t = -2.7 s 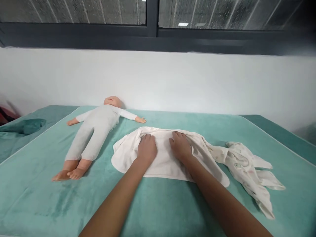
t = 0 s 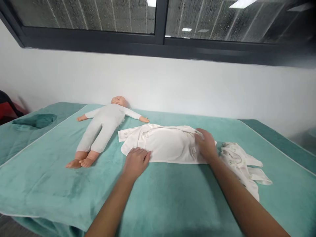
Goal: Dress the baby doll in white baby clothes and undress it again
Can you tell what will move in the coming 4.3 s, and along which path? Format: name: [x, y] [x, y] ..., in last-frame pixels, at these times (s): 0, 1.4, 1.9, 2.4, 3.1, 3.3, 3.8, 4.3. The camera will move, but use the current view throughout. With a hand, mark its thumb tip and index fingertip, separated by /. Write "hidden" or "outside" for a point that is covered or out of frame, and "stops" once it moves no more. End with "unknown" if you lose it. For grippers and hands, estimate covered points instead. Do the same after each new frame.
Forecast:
left hand: [150, 152]/[146, 161] [150, 150]/[145, 160] [149, 150]/[145, 159] [144, 147]/[143, 149] [138, 146]/[138, 141] [138, 147]/[139, 143] [137, 148]/[140, 144] [147, 153]/[145, 161]
right hand: [195, 136]/[197, 131] [211, 130]/[212, 123] [196, 133]/[194, 129] [202, 127]/[202, 122] [154, 138]/[155, 131] [151, 133]/[152, 128] [149, 132]/[149, 126] [167, 131]/[168, 126]

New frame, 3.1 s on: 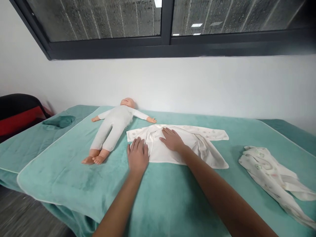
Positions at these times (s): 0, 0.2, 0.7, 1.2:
left hand: [145, 146]/[145, 141] [145, 147]/[146, 143] [144, 148]/[147, 144] [154, 153]/[152, 161]
right hand: [161, 138]/[162, 131] [158, 133]/[159, 128] [156, 132]/[157, 127] [175, 131]/[176, 126]

